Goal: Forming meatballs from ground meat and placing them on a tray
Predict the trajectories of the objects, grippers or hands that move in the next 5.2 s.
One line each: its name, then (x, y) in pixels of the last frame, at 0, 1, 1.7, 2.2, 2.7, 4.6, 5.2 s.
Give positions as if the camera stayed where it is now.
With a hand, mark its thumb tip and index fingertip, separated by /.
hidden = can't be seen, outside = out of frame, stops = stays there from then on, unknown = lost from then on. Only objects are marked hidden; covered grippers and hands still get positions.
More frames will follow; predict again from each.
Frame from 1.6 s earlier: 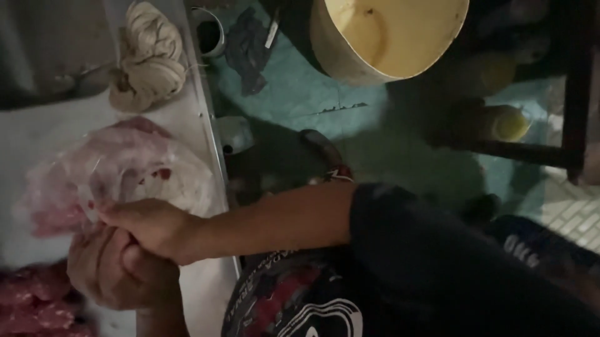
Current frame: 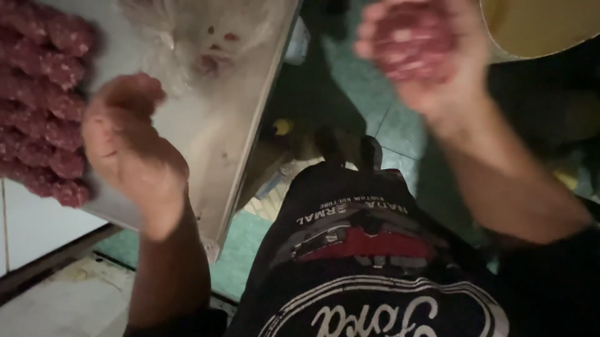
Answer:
ground meat ball: (412, 42) hidden (219, 53) (171, 116) (152, 152) (121, 145) (121, 145)
clear plastic bag of ground meat: (202, 28) (202, 28) (202, 28) (202, 28) (202, 28) outside outside
left hand: (110, 112)/(142, 85) (350, 139)/(330, 94) (183, 59)/(190, 23) (135, 110)/(160, 87) (163, 144)/(148, 134) outside outside
right hand: outside (342, 44)/(305, 68) outside/(203, 30) (189, 58)/(152, 64) (155, 148)/(149, 126) outside outside

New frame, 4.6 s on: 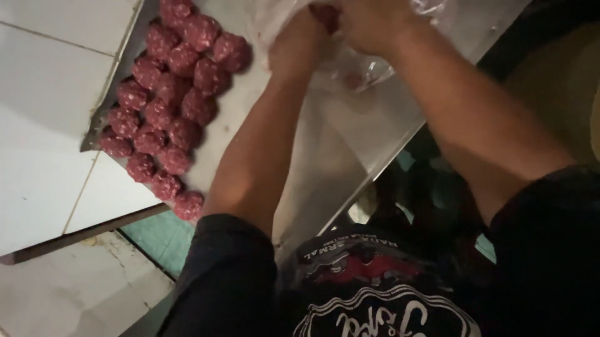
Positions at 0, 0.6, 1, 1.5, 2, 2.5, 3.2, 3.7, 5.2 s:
ground meat ball: hidden hidden (328, 48) (335, 51) (314, 38) (318, 28) (327, 66) (283, 164) (201, 286)
clear plastic bag of ground meat: (356, 42) (364, 40) (368, 44) (371, 41) (381, 24) stops
left hand: (336, 27)/(328, 27) (333, 49)/(317, 36) (326, 71)/(324, 59) (341, 59)/(334, 37) (318, 56)/(324, 31) (320, 39)/outside (333, 70)/(325, 44) (258, 151)/(264, 168) (184, 265)/(195, 244)
right hand: (345, 23)/(328, 20) (317, 19)/(311, 12) (316, 25)/(331, 33) (319, 27)/(319, 29) (350, 12)/(344, 14) (350, 4)/(300, 11) (329, 16)/(293, 19) (285, 114)/(260, 127) (201, 259)/(167, 245)

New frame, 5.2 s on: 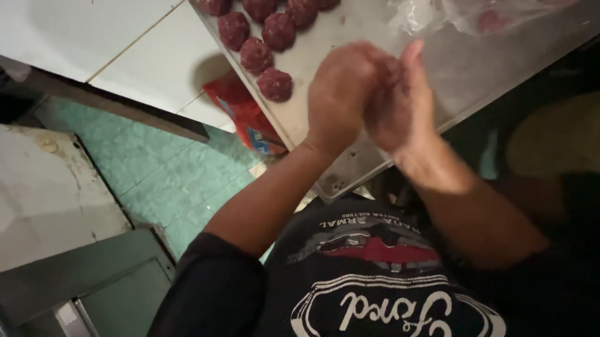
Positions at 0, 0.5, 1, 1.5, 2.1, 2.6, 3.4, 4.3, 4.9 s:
ground meat ball: (386, 89) (391, 88) (425, 79) (405, 61) (302, 56) (298, 59) (291, 62) stops
left hand: (365, 69)/(375, 57) (389, 70)/(403, 59) (424, 67)/(438, 54) (373, 34)/(406, 34) (318, 67)/(301, 35) (295, 37)/(296, 33) outside outside outside
right hand: (421, 44)/(348, 46) (412, 37)/(377, 48) (457, 24)/(390, 38) (489, 4)/(432, 12) (478, 31)/(436, 35) (492, 48)/(485, 40) outside outside outside

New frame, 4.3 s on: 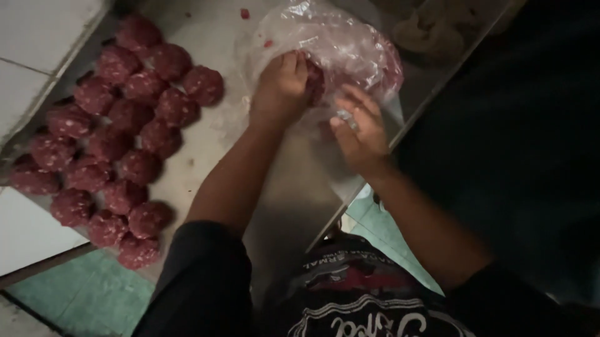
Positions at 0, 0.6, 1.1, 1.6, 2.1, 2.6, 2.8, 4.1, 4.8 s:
ground meat ball: (310, 79) (299, 81) (301, 72) (292, 61) (282, 65) (248, 73) (240, 92) (208, 332) outside
clear plastic bag of ground meat: (333, 61) (333, 61) (333, 61) (333, 61) (333, 61) (333, 48) (331, 48) (336, 86) (336, 86)
left hand: (303, 65)/(298, 52) (303, 97)/(302, 74) (298, 86)/(298, 59) (301, 80)/(291, 43) (293, 75)/(282, 50) (272, 86)/(246, 49) (267, 101)/(228, 70) outside outside
right hand: (337, 120)/(338, 101) (313, 80)/(307, 66) (309, 66)/(308, 51) (291, 87)/(293, 67) (292, 74)/(286, 61) (274, 75)/(277, 75) (278, 78)/(278, 71) (217, 316)/(178, 308) outside

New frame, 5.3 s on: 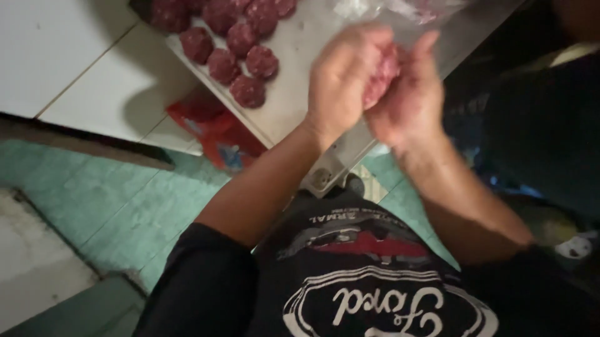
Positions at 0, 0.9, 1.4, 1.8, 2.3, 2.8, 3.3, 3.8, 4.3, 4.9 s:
ground meat ball: (382, 75) (380, 59) (376, 68) (376, 48) (376, 31) (381, 30) (433, 26) (444, 17) (393, 42) (330, 73)
left hand: (371, 54)/(387, 35) (371, 81)/(364, 43) (380, 84)/(367, 42) (400, 52)/(397, 37) (344, 6)/outside (379, 33)/(377, 10) (443, 1)/outside outside (446, 6)/outside (335, 50)/(332, 49)
right hand: (425, 38)/(377, 42) (415, 44)/(392, 27) (397, 52)/(369, 26) (394, 26)/(372, 35) outside/(363, 2) (373, 23)/(365, 7) (438, 11)/outside outside outside (379, 39)/(352, 32)

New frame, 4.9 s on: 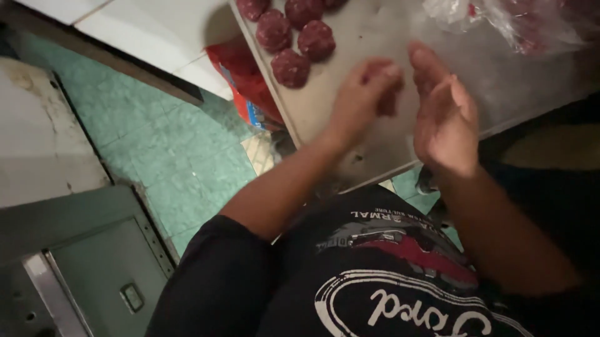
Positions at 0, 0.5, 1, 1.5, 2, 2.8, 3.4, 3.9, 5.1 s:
ground meat ball: (382, 86) (373, 49) (364, 17) stops
portion of ground meat: hidden hidden hidden hidden (541, 5) outside (565, 11) outside hidden
clear plastic bag of ground meat: (511, 22) (511, 22) (548, 20) (523, 26) (563, 19) (581, 2) (552, 36) outside outside
right hand: (451, 84)/(424, 56) (529, 89)/(506, 73) (535, 65)/(536, 56) (552, 40)/(552, 35) (575, 29)/(584, 15) (574, 35)/(575, 33) outside outside (594, 22)/(595, 28)

